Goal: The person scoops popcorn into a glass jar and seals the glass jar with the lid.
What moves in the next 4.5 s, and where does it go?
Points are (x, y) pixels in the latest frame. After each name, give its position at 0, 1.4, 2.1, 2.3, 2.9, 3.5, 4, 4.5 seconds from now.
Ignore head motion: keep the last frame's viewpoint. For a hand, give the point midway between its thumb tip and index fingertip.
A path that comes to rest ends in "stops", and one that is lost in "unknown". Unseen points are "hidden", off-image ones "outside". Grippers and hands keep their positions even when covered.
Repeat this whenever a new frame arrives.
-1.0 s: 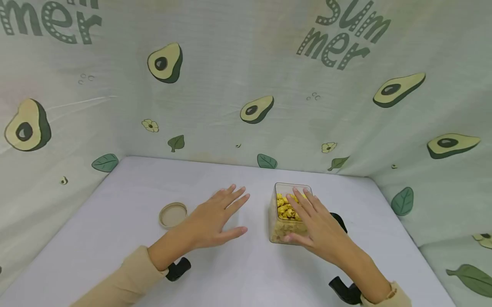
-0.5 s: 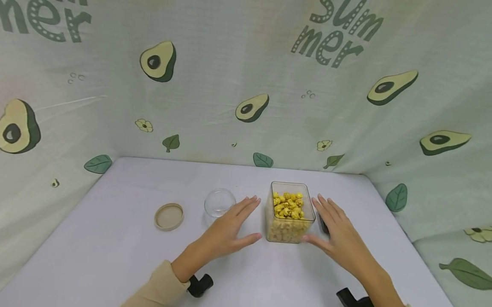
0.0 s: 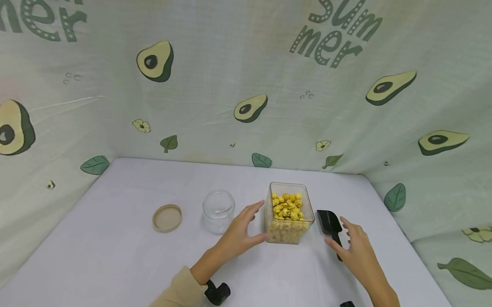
black plastic scoop: (332, 229) (337, 225) (346, 197) (340, 189) (318, 181) (305, 184) (304, 188) (303, 192)
right hand: (338, 232) (360, 250) (375, 197) (365, 187) (333, 179) (306, 187) (318, 186) (323, 188)

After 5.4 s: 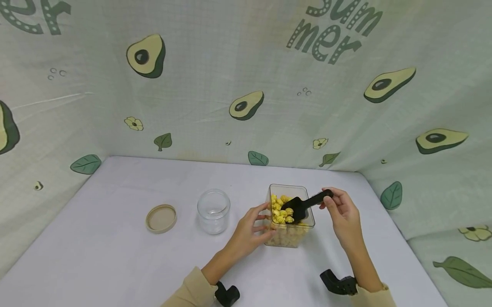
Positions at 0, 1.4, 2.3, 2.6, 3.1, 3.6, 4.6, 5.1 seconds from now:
black plastic scoop: (303, 206) (300, 212) stops
right hand: (328, 196) (326, 212) (327, 210) (327, 210) (328, 207) (325, 207) (327, 214) (330, 213)

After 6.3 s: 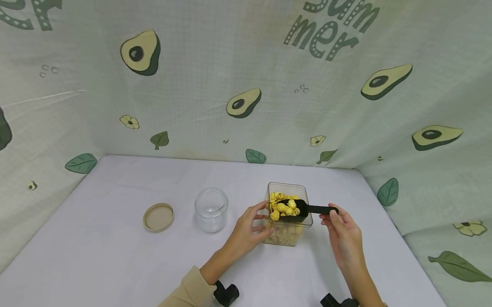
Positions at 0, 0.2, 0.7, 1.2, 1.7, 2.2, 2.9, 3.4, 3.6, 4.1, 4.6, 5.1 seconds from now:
black plastic scoop: (306, 209) (307, 209) (310, 208) (303, 209) (305, 208) (307, 201) (296, 186) (276, 179) (270, 178) (255, 179) (246, 185) (242, 188)
scoopful of yellow popcorn: (287, 209) (287, 209) (291, 209) (285, 211) (286, 208) (289, 202) (279, 185) (259, 179) (253, 178) (239, 180) (231, 188) (226, 193)
left hand: (274, 218) (274, 218) (273, 218) (273, 217) (272, 218) (267, 218) (211, 206) (194, 208) (198, 210) (204, 208) stops
right hand: (333, 211) (335, 210) (338, 209) (329, 209) (333, 211) (337, 204) (328, 189) (307, 179) (300, 178) (284, 177) (274, 181) (268, 180)

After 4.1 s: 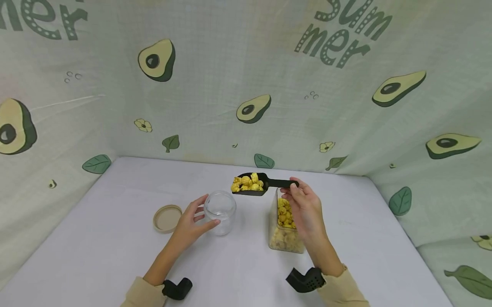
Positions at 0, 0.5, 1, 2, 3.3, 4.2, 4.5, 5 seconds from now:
black plastic scoop: (264, 183) (255, 189) (250, 191) (244, 193) (307, 189) (318, 199) (314, 199) (308, 200)
scoopful of yellow popcorn: (248, 183) (240, 192) (235, 196) (221, 221) stops
left hand: (213, 210) (213, 211) (214, 211) (213, 212) (241, 213) (276, 218) stops
right hand: (293, 182) (282, 185) (276, 185) (264, 187) (341, 184) (336, 190) (325, 192) (321, 192)

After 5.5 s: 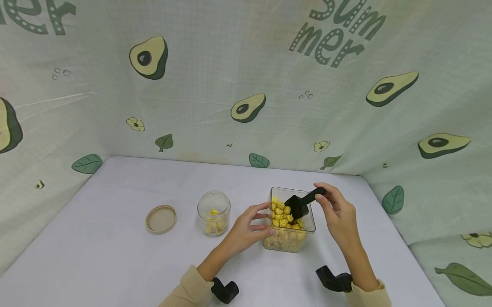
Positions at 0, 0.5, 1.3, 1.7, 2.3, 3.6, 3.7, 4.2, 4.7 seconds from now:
black plastic scoop: (302, 203) (300, 208) (296, 211) (297, 213) (294, 213) (302, 215) (302, 215) (307, 208) (306, 197)
scoopful of yellow popcorn: hidden hidden hidden hidden hidden (286, 218) (286, 217) (291, 208) (289, 196)
right hand: (320, 193) (318, 199) (319, 201) (321, 204) (320, 208) (330, 213) (331, 213) (337, 210) (339, 200)

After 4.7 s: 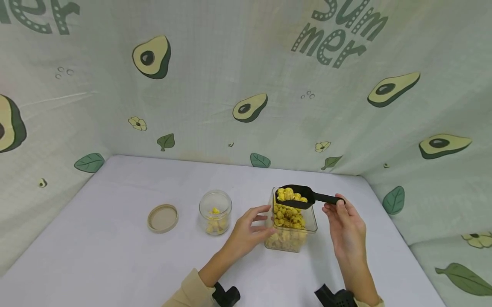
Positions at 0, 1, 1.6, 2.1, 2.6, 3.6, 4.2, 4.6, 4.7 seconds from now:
black plastic scoop: (307, 197) (275, 187) (255, 185) (247, 189) (243, 192) (246, 193) (270, 189) (286, 188) (289, 188)
scoopful of yellow popcorn: (291, 196) (259, 187) (239, 188) (233, 193) (229, 197) (218, 215) stops
left hand: (275, 220) (213, 201) (205, 210) (208, 210) (208, 211) (208, 211) (208, 212) (207, 206) (208, 205)
right hand: (341, 200) (309, 185) (285, 181) (276, 183) (269, 185) (269, 185) (302, 182) (320, 182) (323, 182)

